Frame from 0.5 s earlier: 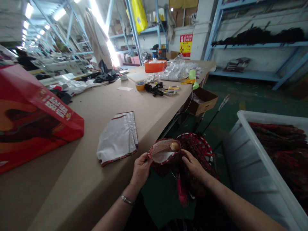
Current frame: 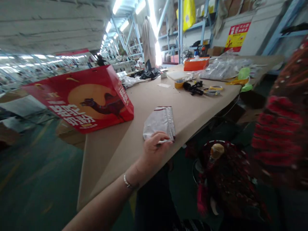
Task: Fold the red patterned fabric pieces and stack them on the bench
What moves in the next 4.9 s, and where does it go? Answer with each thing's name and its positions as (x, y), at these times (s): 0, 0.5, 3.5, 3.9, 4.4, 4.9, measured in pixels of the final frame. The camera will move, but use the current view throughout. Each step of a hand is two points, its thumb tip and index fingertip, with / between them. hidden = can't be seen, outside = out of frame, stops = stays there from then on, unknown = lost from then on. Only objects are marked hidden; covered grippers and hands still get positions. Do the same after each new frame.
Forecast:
red patterned fabric sleeve with silver lining: (217, 166) (235, 180) hidden hidden hidden hidden
red patterned fabric sleeve with silver lining: (159, 123) (159, 125) (216, 155) (202, 147) (226, 146) (241, 170)
left hand: (172, 142)/(171, 140) (148, 144)/(151, 144) (211, 160)/(207, 150) (197, 144)/(198, 144) (197, 138)/(202, 135) (149, 140)/(152, 140)

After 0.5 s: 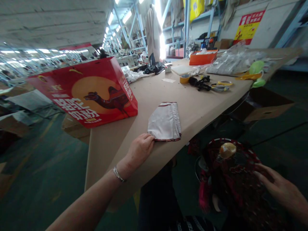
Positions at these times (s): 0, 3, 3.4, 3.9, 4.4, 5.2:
red patterned fabric sleeve with silver lining: (164, 122) (224, 154) (208, 145) (239, 145) (249, 170) hidden
left hand: (153, 141)/(156, 141) (219, 159)/(215, 148) (204, 142)/(205, 142) (208, 136)/(213, 133) (153, 137)/(157, 137) (158, 137)/(157, 138)

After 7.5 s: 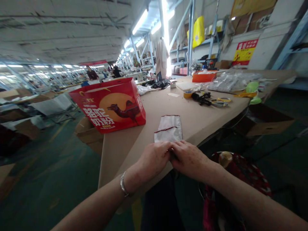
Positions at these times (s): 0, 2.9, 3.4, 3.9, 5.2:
red patterned fabric sleeve with silver lining: (167, 138) (232, 155) (233, 169) (235, 184) hidden
red patterned fabric sleeve with silver lining: (171, 123) (171, 123) (171, 123) (171, 123) (185, 133)
left hand: (168, 151)/(170, 154) (208, 148)/(207, 151) (155, 142)/(159, 139) (156, 142)/(157, 145) (191, 140)/(193, 145)

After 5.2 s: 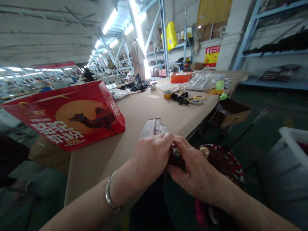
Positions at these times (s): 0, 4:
red patterned fabric sleeve with silver lining: (161, 138) (224, 179)
left hand: (167, 145)/(170, 149) (147, 153)/(151, 150)
right hand: (170, 158)/(163, 141) (223, 167)/(224, 161)

